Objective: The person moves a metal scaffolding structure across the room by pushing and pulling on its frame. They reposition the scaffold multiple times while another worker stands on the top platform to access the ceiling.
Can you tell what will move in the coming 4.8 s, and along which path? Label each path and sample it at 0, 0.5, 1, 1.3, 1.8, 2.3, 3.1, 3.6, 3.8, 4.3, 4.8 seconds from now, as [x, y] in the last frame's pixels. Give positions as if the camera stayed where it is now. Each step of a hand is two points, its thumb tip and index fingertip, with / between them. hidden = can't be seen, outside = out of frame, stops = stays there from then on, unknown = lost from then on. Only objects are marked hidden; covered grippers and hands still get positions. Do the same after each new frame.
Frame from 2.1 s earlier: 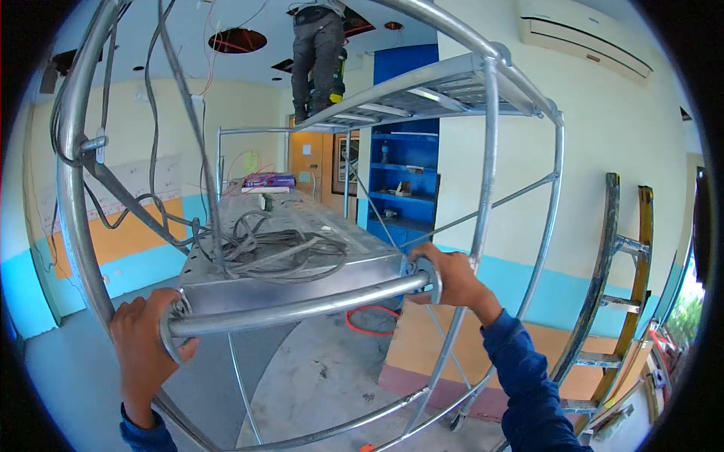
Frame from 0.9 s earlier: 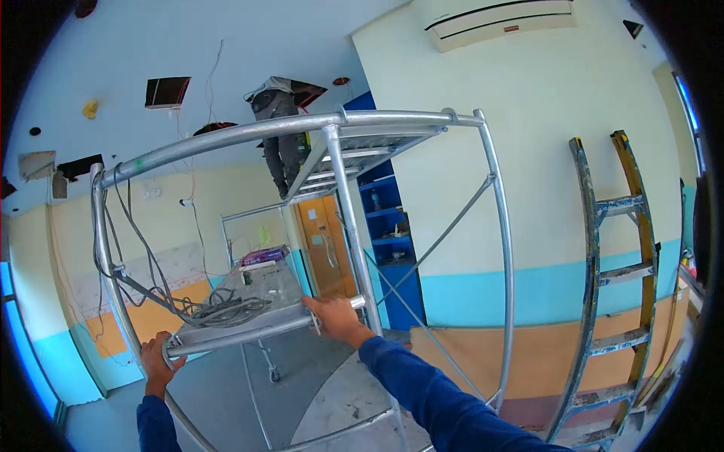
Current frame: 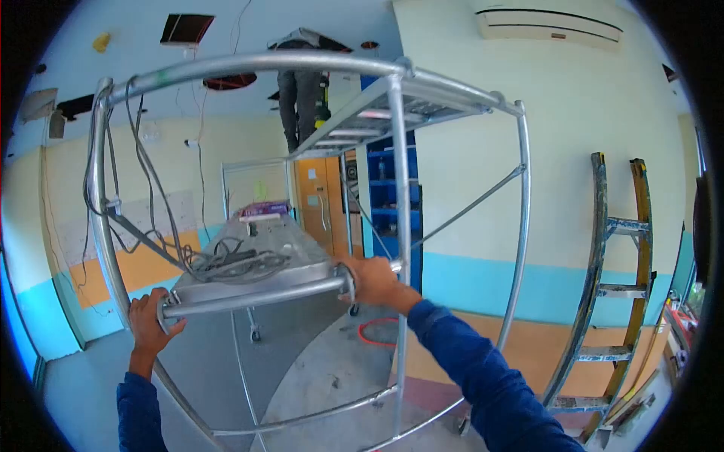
wheeled metal scaffold: [311, 243] [257, 256] [243, 257] [245, 257] [267, 257] [324, 247] [331, 252] [302, 267] [300, 264] [300, 262] [308, 257]
left hand: [182, 323]/[163, 297] [178, 320]/[163, 295] [179, 324]/[165, 296] [178, 329]/[166, 292] [170, 330]/[167, 282] [168, 320]/[169, 288] [165, 313]/[156, 295] [165, 310]/[159, 296] [167, 310]/[159, 295] [167, 311]/[159, 295] [171, 315]/[156, 296]
right hand: [344, 298]/[338, 265] [338, 299]/[332, 264] [335, 302]/[333, 266] [347, 300]/[326, 252] [385, 182]/[407, 171] [382, 186]/[387, 188] [387, 187]/[391, 191] stops

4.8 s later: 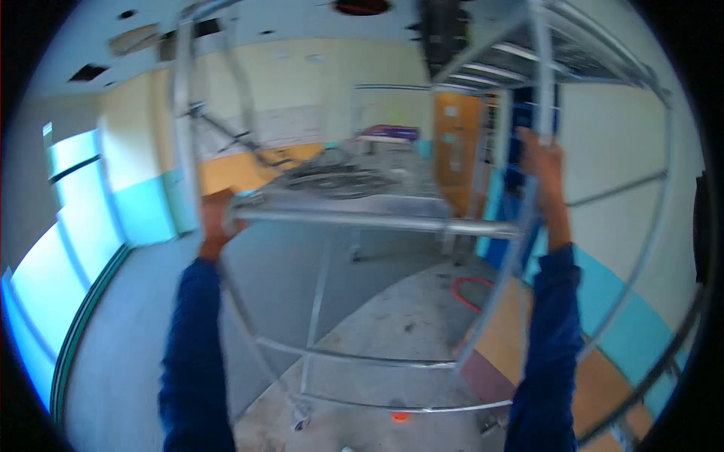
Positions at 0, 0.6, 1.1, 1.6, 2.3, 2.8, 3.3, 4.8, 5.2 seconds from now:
wheeled metal scaffold: [413, 186] [402, 167] [348, 162] [329, 168] [328, 168] [333, 164] stops
left hand: [248, 218]/[236, 196] [250, 209]/[236, 198] [252, 213]/[234, 201] [245, 206]/[234, 199] [242, 205]/[233, 201] [245, 208]/[234, 203] [245, 205]/[235, 201] [249, 211]/[234, 205] [246, 212]/[235, 206]

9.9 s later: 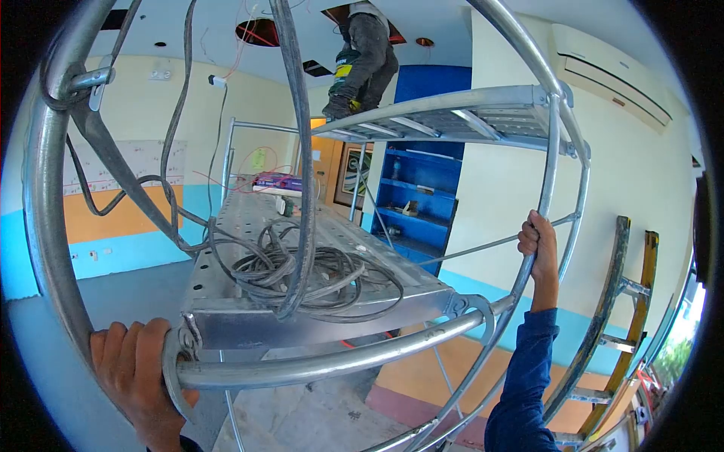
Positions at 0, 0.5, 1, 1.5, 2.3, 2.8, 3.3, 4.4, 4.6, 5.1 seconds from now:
wheeled metal scaffold: [358, 263] [357, 263] [357, 263] [359, 262] [380, 255] [409, 262] [479, 268] [468, 273] [460, 275] [453, 276]
left hand: [217, 377]/[155, 341] [211, 366]/[154, 344] [215, 370]/[153, 341] [215, 378]/[155, 342] [215, 363]/[155, 342] [222, 383]/[157, 341] [186, 379]/[175, 340] [85, 275]/[80, 292] [85, 275]/[82, 291] [88, 279]/[82, 297]
right hand: [536, 211]/[537, 226] [537, 211]/[537, 226] [537, 210]/[537, 227] [537, 211]/[538, 227] [537, 211]/[538, 225] [534, 210]/[537, 223] [531, 214]/[533, 222] [524, 241]/[518, 242] [516, 239]/[511, 238] [513, 238]/[508, 237]

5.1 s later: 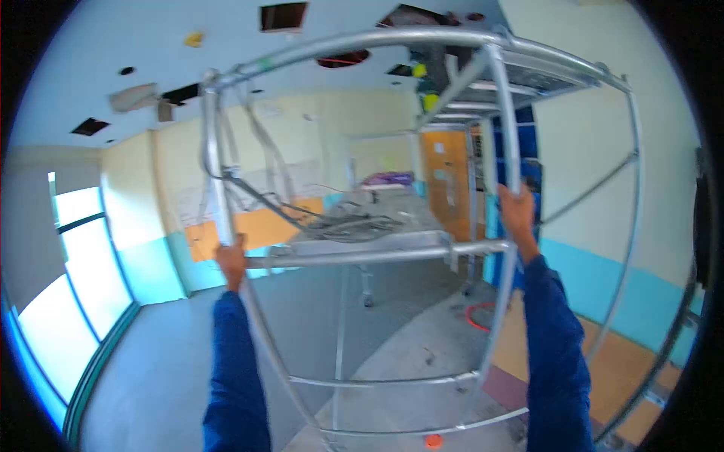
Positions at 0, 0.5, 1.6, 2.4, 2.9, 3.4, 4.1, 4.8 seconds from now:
wheeled metal scaffold: [430, 220] [418, 217] [432, 217] [431, 218] [430, 218] [428, 220] [411, 243] [420, 228]

